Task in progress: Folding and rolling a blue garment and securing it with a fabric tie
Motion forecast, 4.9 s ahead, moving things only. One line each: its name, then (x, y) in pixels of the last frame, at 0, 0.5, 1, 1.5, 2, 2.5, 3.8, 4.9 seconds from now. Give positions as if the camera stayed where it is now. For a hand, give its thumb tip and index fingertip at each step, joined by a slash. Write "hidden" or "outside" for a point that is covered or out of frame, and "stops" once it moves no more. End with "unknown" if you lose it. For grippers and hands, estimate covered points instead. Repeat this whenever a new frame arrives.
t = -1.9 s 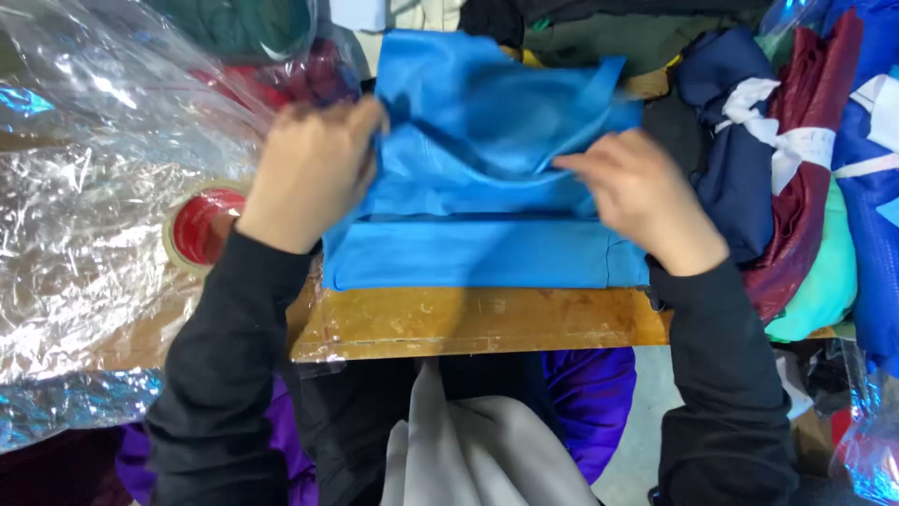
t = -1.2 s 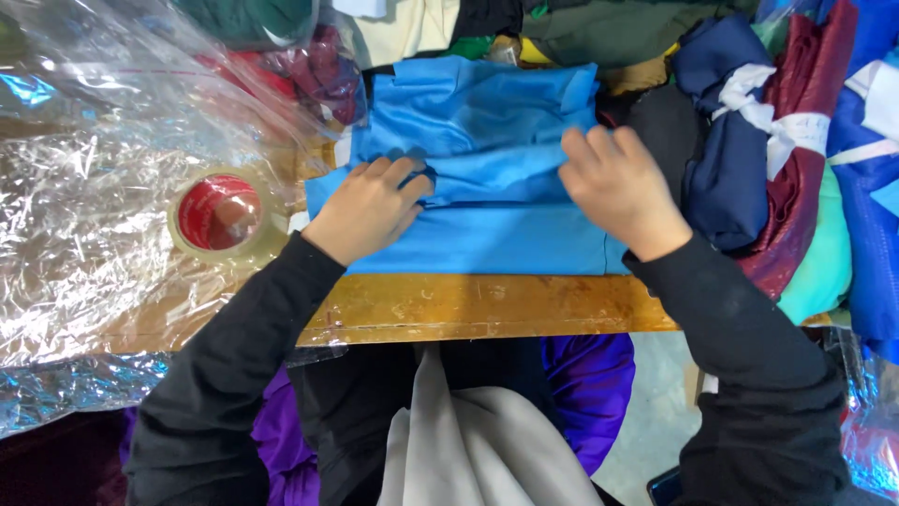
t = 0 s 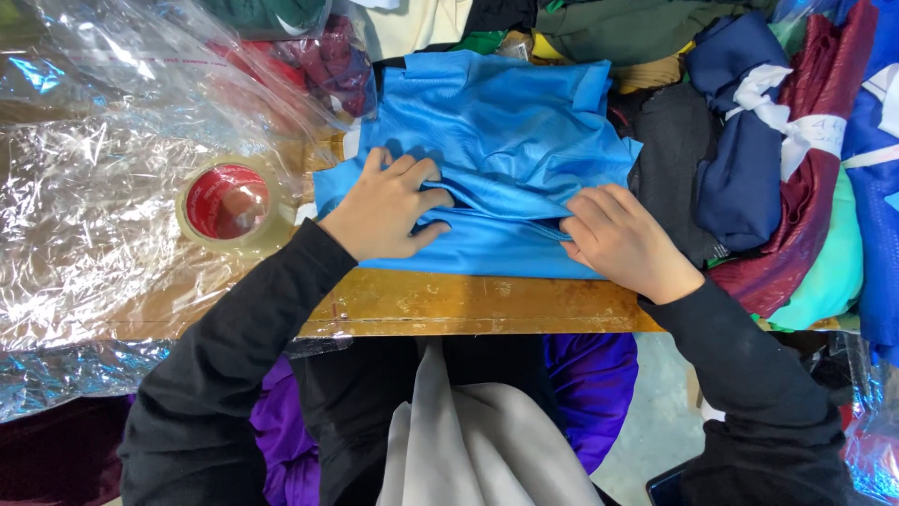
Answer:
light blue garment: (485, 169) (487, 172) (487, 174) (495, 153) (478, 181) (480, 197) stops
left hand: (447, 223)/(440, 205) (444, 270)/(430, 237) (430, 255)/(421, 233) (413, 227)/(393, 203) (400, 266)/(391, 266) (381, 174)/(387, 186) (402, 265)/(387, 243) (396, 299)/(393, 260)
right hand: (563, 235)/(580, 226) (571, 247)/(585, 248) (572, 246)/(569, 232) (597, 216)/(597, 205) (570, 272)/(575, 267) (626, 171)/(605, 174) (577, 226)/(580, 220) (573, 282)/(582, 253)

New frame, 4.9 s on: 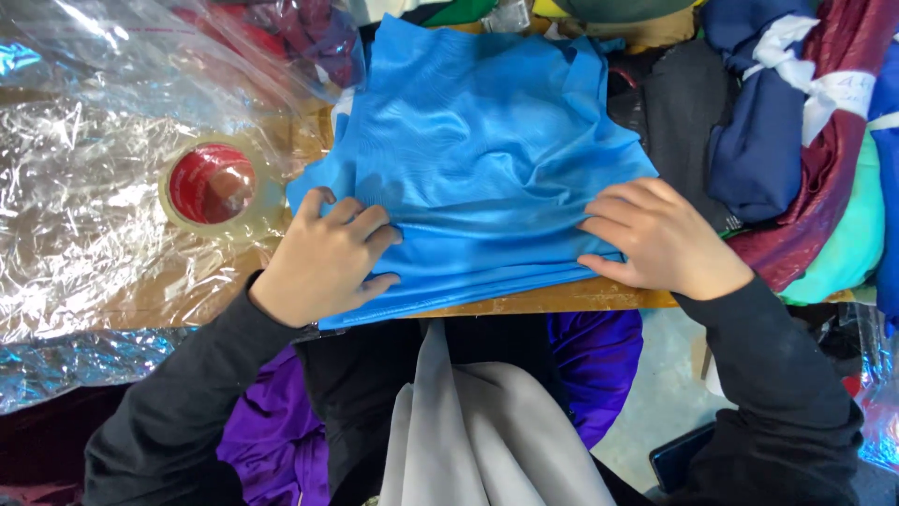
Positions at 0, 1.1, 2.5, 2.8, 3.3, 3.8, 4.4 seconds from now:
left hand: (393, 280)/(388, 239) (392, 205)/(391, 203) (394, 295)/(367, 274) (388, 275)/(370, 267) (386, 288)/(374, 269) (382, 272)/(386, 273) (391, 290)/(395, 266)
right hand: (576, 258)/(586, 227) (623, 189)/(607, 182) (568, 274)/(580, 264) (575, 257)/(577, 256) (562, 275)/(564, 265) (565, 271)/(563, 271) (573, 264)/(557, 267)

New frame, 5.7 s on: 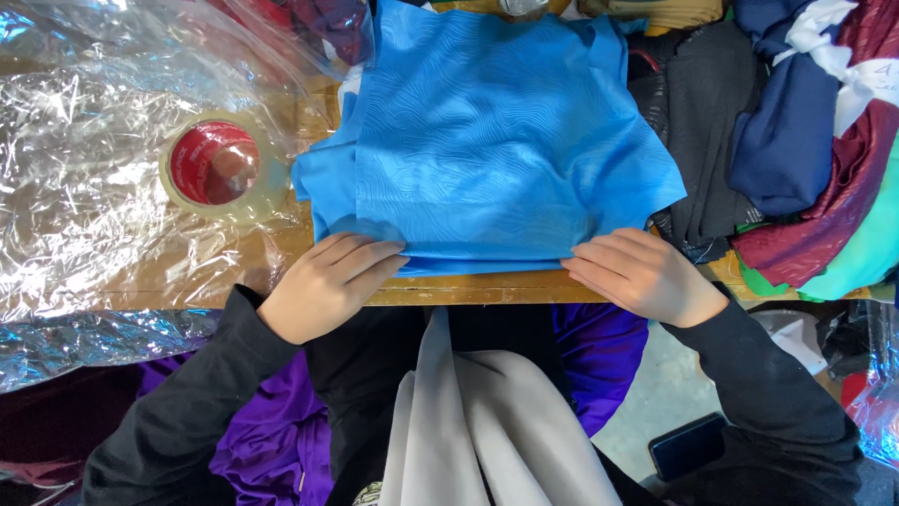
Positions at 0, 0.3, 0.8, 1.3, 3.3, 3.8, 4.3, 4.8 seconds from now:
light blue garment: (489, 146) (489, 146) (488, 146) (489, 143) hidden hidden (518, 55) (516, 54)
right hand: (572, 269)/(569, 265) (572, 267)/(569, 263) (570, 273)/(571, 264) (580, 254)/(566, 244) unknown

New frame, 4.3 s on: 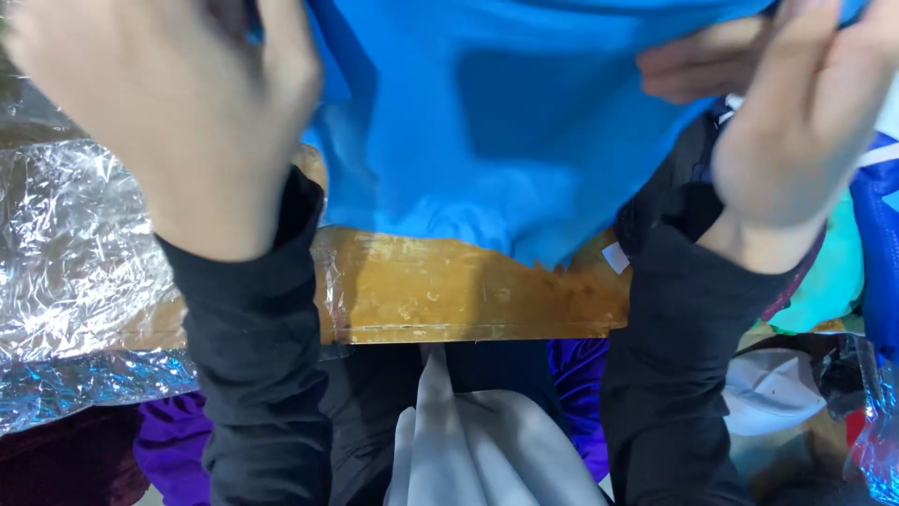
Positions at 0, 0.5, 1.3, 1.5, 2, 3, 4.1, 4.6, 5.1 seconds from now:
light blue garment: (492, 119) (488, 119) outside (490, 53) (534, 58) (531, 75) (577, 76) (608, 81) (609, 77)
right hand: (812, 4)/(768, 27) (603, 105)/(600, 96) outside outside outside outside outside outside outside

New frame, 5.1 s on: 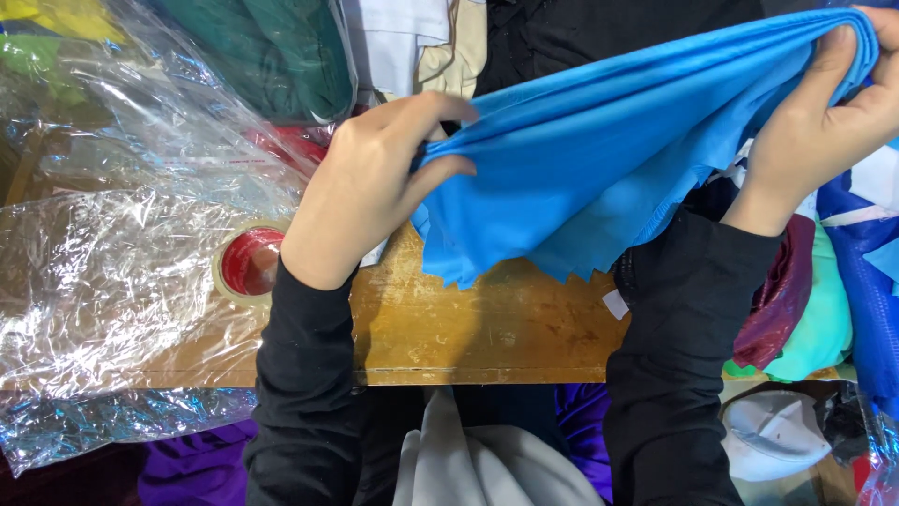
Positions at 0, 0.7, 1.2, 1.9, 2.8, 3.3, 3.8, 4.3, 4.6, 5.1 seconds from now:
light blue garment: (597, 152) (597, 153) (592, 151) (600, 156) (518, 218) (520, 217) (513, 215) stops
left hand: (476, 159)/(465, 138) (443, 130)/(454, 140) (454, 120)/(457, 122) (467, 152)/(471, 129) (436, 236)/(438, 240) (442, 240)/(440, 233) (440, 233)/(438, 223) (440, 228)/(440, 216) (438, 230)/(433, 209) (433, 214)/(434, 205)
right hand: (853, 30)/(841, 26) (853, 28)/(846, 23) (846, 24)/(841, 22) (855, 30)/(851, 29) (632, 190)/(639, 183) stops

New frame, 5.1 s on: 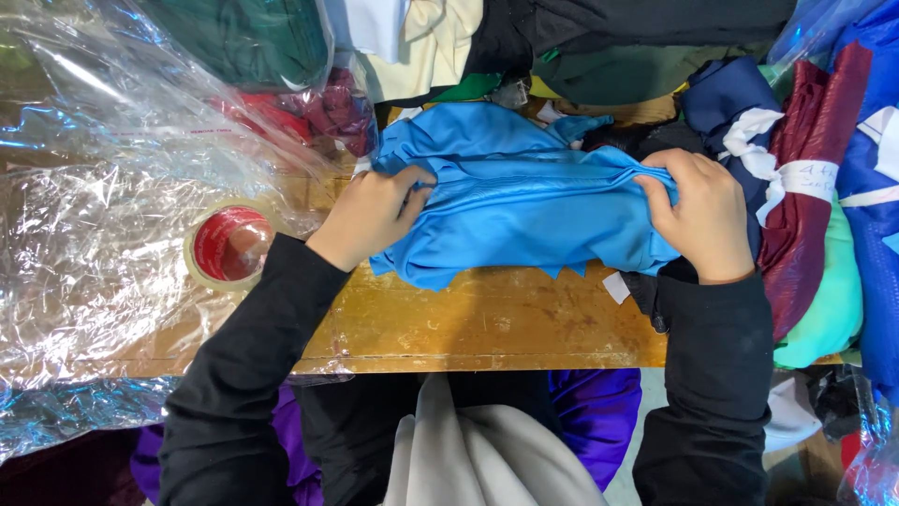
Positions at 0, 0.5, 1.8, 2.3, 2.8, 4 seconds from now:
left hand: (428, 195)/(429, 184) (418, 173)/(418, 173) (427, 172)/(427, 170) (427, 176)/(417, 175) (413, 201)/(414, 202) (439, 214)/(445, 209)

